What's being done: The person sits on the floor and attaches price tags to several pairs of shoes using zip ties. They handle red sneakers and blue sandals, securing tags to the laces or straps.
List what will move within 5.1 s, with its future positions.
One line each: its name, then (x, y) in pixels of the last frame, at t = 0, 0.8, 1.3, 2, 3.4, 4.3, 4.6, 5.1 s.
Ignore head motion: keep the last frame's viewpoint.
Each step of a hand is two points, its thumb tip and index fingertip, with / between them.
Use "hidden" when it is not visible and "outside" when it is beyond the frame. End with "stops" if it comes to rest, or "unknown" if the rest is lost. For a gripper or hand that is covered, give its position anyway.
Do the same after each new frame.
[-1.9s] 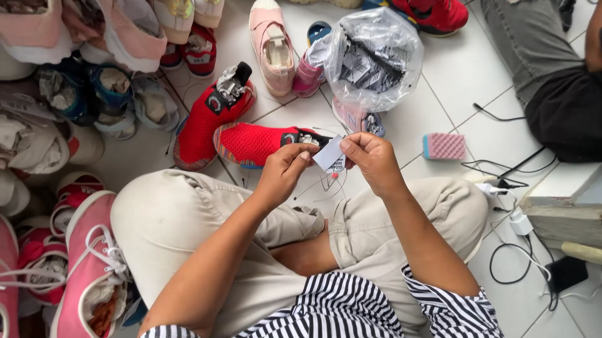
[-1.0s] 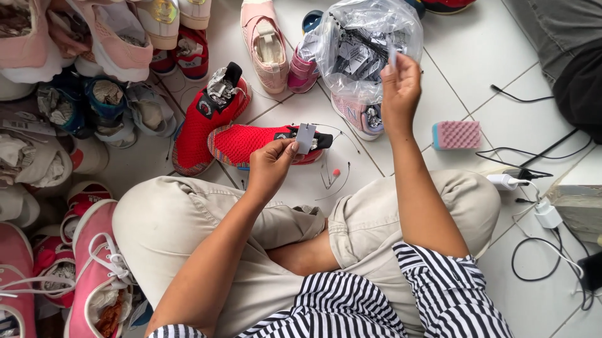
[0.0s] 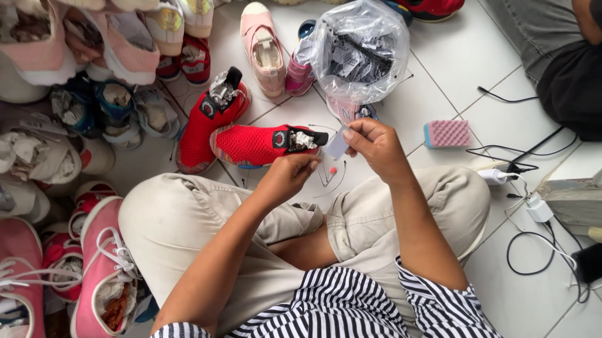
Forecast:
red knit slip-on sneaker: (266, 145) (266, 145) (266, 145) (266, 145) (263, 144) (301, 125) (280, 137) (279, 135)
white paper price tag: (338, 145) (350, 118) (303, 170) (297, 148) (305, 167) (345, 155) (336, 156) (320, 159)
thin black zip tie: hidden (355, 103) (329, 119) (294, 140) (306, 152) (335, 132) (327, 134) (304, 145)
left hand: (315, 165)/(319, 162) (350, 109)/(359, 97) (300, 162)/(299, 159) (267, 143)/(269, 143) (281, 149)/(264, 133) (283, 149)/(298, 155) (269, 144)/(280, 138) (290, 169)/(257, 137)
right hand: (343, 131)/(342, 131) (358, 110)/(356, 115) (303, 168)/(301, 159) (324, 151)/(318, 144) (307, 147)/(304, 147) (339, 133)/(338, 128) (332, 136)/(330, 132) (309, 146)/(308, 145)

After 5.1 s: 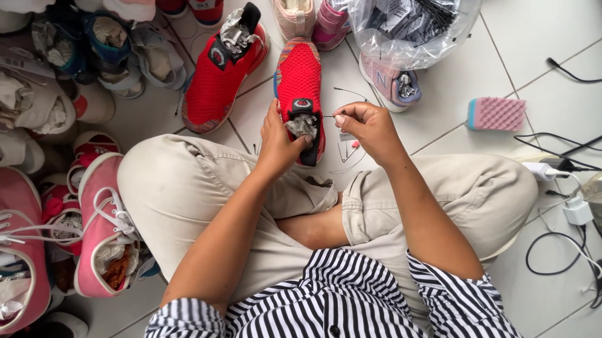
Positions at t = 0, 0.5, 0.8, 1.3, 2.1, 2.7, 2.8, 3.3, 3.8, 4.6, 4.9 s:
white paper price tag: (347, 135) (344, 134) (338, 130) hidden hidden hidden hidden hidden hidden hidden (327, 94)
thin black zip tie: (330, 116) (328, 117) (326, 114) (325, 103) (321, 99) (314, 96) (314, 95) (326, 107) (319, 100) (321, 96) (306, 91)
left hand: (309, 140)/(275, 98) (309, 133)/(280, 100) (294, 128)/(281, 107) (282, 107)/(287, 98) (292, 98)/(298, 96) (296, 100)/(301, 96) (295, 99)/(301, 95) (289, 100)/(295, 95) (288, 101)/(291, 95) (287, 97)/(290, 102) (272, 79)/(278, 84)
right hand: (336, 118)/(334, 117) (337, 120)/(335, 118) (335, 115)/(331, 112) (333, 101)/(328, 99) (325, 99)/(321, 91) (317, 94)/(317, 90) (318, 95)/(318, 89) (329, 90)/(332, 85) (325, 101)/(319, 99) (327, 88)/(325, 80) (337, 79)/(341, 76)

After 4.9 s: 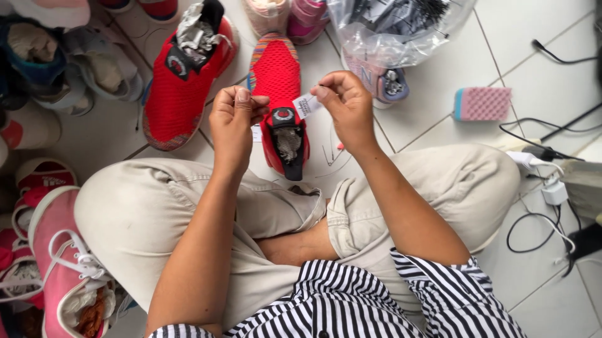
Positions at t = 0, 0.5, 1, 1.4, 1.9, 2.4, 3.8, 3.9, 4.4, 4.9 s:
thin black zip tie: (282, 101) (289, 91) (291, 92) (293, 93) (295, 94) (294, 96) (294, 101) stops
left hand: (242, 90)/(249, 94) (281, 92)/(284, 76) (282, 97)/(278, 73) (285, 97)/(284, 82) (288, 101)/(288, 100) (288, 100)/(291, 101) (290, 104)/(292, 103) (290, 104)/(292, 105) stops
right hand: (316, 87)/(321, 83) (297, 91)/(296, 84) (296, 95)/(289, 90) (298, 95)/(294, 91) (305, 90)/(301, 81) (302, 94)/(298, 85) (298, 98)/(292, 99) (297, 97)/(292, 98) (300, 100)/(293, 93) (302, 98)/(300, 99)

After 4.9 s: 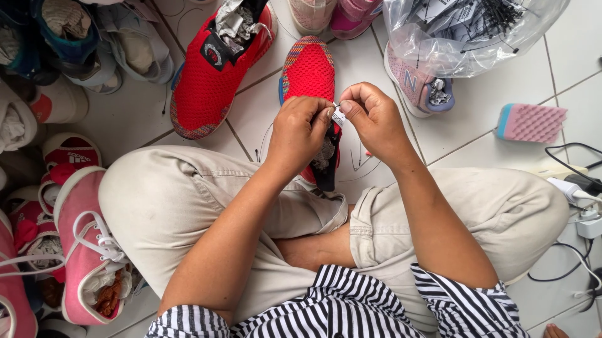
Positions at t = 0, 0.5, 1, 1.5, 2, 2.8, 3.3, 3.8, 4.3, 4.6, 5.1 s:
red knit slip-on sneaker: (309, 103) (309, 103) (309, 103) (309, 103) (308, 113) (305, 124) (250, 71) (245, 81) (248, 81) (251, 82) (128, 111)
red knit slip-on sneaker: (218, 68) (218, 68) (218, 68) (218, 68) (218, 68) (202, 42) (332, 86) (295, 85) (290, 99) (302, 92) (134, 231)
left hand: (328, 109)/(330, 111) (326, 109)/(329, 113) (325, 110)/(329, 114) (319, 110)/(322, 108) (322, 147)/(292, 117) (295, 140)/(289, 111) (239, 118)/(228, 83) (246, 112)/(227, 87) (247, 107)/(225, 98) (242, 111)/(227, 93) (75, 118)/(100, 89)
right hand: (343, 100)/(340, 101) (341, 101)/(336, 109) (338, 102)/(334, 111) (365, 88)/(353, 88) (351, 98)/(346, 91) (216, 57)/(248, 40) (339, 89)/(370, 102) (298, 136)/(308, 109) (314, 164)/(304, 134) (312, 149)/(326, 141) (122, 215)/(142, 196)

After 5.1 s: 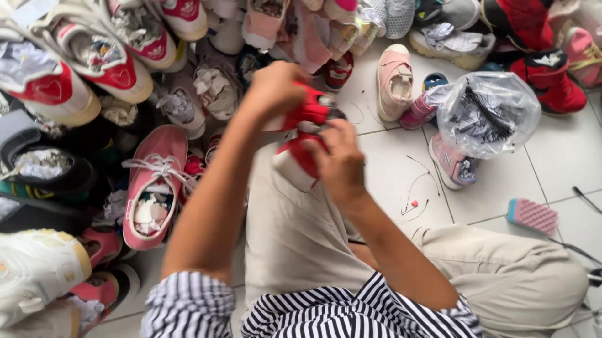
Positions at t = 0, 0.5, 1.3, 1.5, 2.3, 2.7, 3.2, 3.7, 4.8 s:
red knit slip-on sneaker: (309, 108) (270, 102) (232, 122) (232, 120) (224, 115) stops
red knit slip-on sneaker: (303, 158) (276, 144) (279, 93) (261, 86) (264, 89) (271, 101) stops
red high-top sneaker with black collar: (520, 21) (520, 21) (520, 21) (520, 21) (520, 21) (520, 21) (520, 21) (530, 35) (371, 154)
red high-top sneaker with black collar: (550, 83) (550, 83) (550, 83) (550, 83) (550, 83) (550, 83) (557, 82) (546, 78) (416, 171)
left hand: (301, 95)/(309, 91) (262, 105)/(249, 98) (230, 101)/(214, 71) (228, 98)/(212, 67) (255, 97)/(237, 67) (344, 128)/(347, 110) (443, 54)/(464, 29) (503, 13)/(513, 5) (374, 186)/(362, 182)
right hand: (309, 142)/(318, 139) (262, 127)/(283, 121) (288, 81)/(294, 93) (264, 72)/(268, 84) (292, 100)/(284, 97) (422, 134)/(416, 129) (517, 82)/(528, 74) (505, 90)/(525, 85) (406, 203)/(419, 202)

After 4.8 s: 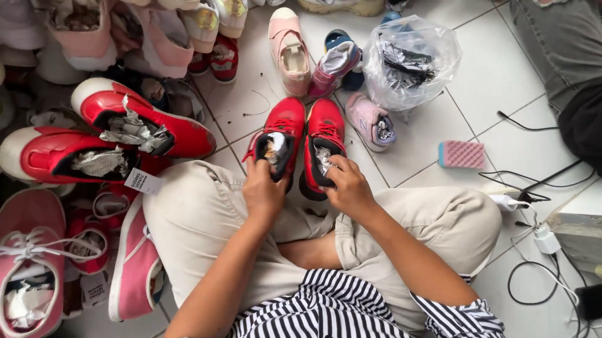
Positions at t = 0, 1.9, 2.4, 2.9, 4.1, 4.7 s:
red high-top sneaker with black collar: (279, 139) (273, 125) stops
red high-top sneaker with black collar: (324, 146) (321, 121) stops
clear plastic bag of tags and ties: (411, 64) (399, 74) (387, 81) (388, 77) (386, 90) (399, 71)
right hand: (322, 183)/(330, 179) (395, 98)/(394, 98) (378, 110)/(377, 98) (377, 106)/(376, 92) (391, 94)/(394, 99) (391, 86)/(396, 92)

